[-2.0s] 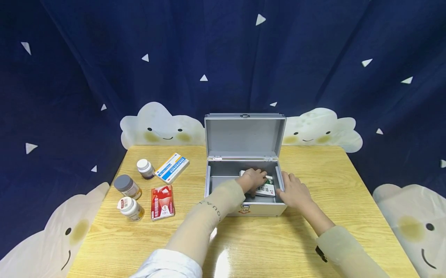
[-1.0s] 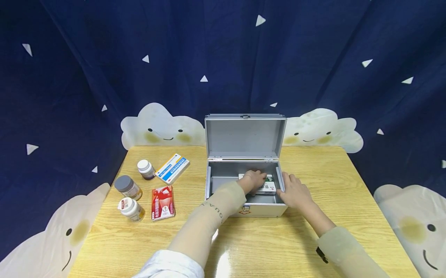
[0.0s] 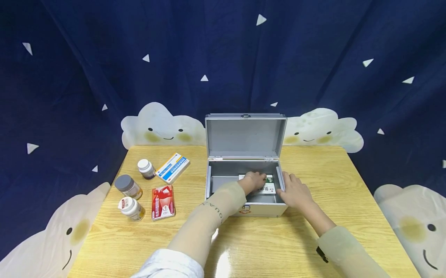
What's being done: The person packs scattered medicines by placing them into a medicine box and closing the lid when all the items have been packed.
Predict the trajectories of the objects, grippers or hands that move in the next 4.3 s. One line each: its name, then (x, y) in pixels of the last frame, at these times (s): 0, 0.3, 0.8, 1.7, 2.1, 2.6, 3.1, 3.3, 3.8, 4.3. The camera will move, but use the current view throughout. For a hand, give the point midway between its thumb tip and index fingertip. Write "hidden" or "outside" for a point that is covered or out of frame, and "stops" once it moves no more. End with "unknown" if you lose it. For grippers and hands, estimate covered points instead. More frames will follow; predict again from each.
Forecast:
left hand: (263, 184) (261, 185) (264, 184) (261, 180) (256, 178) (239, 165) (208, 148) (197, 147) (185, 155) (182, 163)

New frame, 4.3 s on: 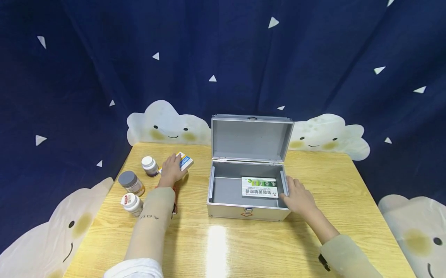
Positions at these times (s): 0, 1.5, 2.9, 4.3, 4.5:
white, blue and yellow medicine carton: (176, 166) (177, 166) (183, 167) (194, 155) (201, 156)
left hand: (186, 162) (183, 166) (188, 166) (196, 159) (203, 160)

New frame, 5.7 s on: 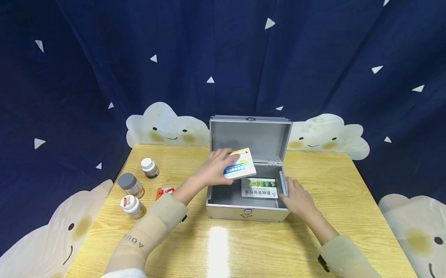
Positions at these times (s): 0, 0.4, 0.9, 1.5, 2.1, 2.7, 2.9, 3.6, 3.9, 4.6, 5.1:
white, blue and yellow medicine carton: (237, 164) (246, 166) (251, 171) (258, 178) (260, 181) stops
left hand: (238, 168) (247, 171) (255, 175) (262, 182) (265, 185) (265, 188) stops

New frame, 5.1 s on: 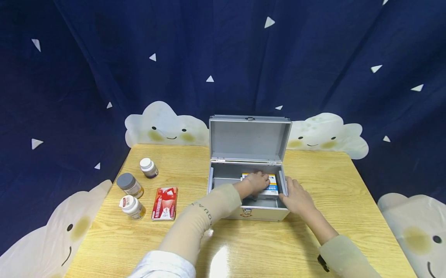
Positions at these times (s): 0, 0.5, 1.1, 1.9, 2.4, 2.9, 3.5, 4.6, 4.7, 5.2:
left hand: (263, 189) (263, 190) (264, 189) (267, 187) (263, 182) (254, 180) (236, 171) (189, 177) (187, 180) (175, 192)

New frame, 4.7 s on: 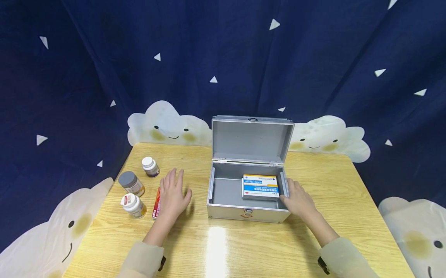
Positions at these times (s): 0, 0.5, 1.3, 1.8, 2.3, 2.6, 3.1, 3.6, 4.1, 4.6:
red medicine carton: (164, 203) (164, 203) (166, 202) (166, 202) (167, 201) (170, 197) (175, 187) (185, 177) (197, 171) (214, 167)
left hand: (188, 179) (176, 191) (171, 199) (170, 201) (171, 199) (173, 195) (178, 185) (187, 176) (199, 171) (216, 167)

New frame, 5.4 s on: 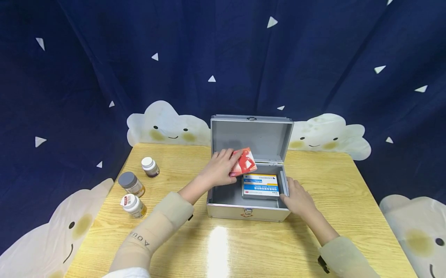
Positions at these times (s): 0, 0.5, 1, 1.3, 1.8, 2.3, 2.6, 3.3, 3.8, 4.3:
red medicine carton: (238, 163) (246, 167) (252, 173) (256, 176) (261, 179) stops
left hand: (241, 165) (250, 169) (258, 175) (262, 177) (267, 180) (267, 181) (268, 182) stops

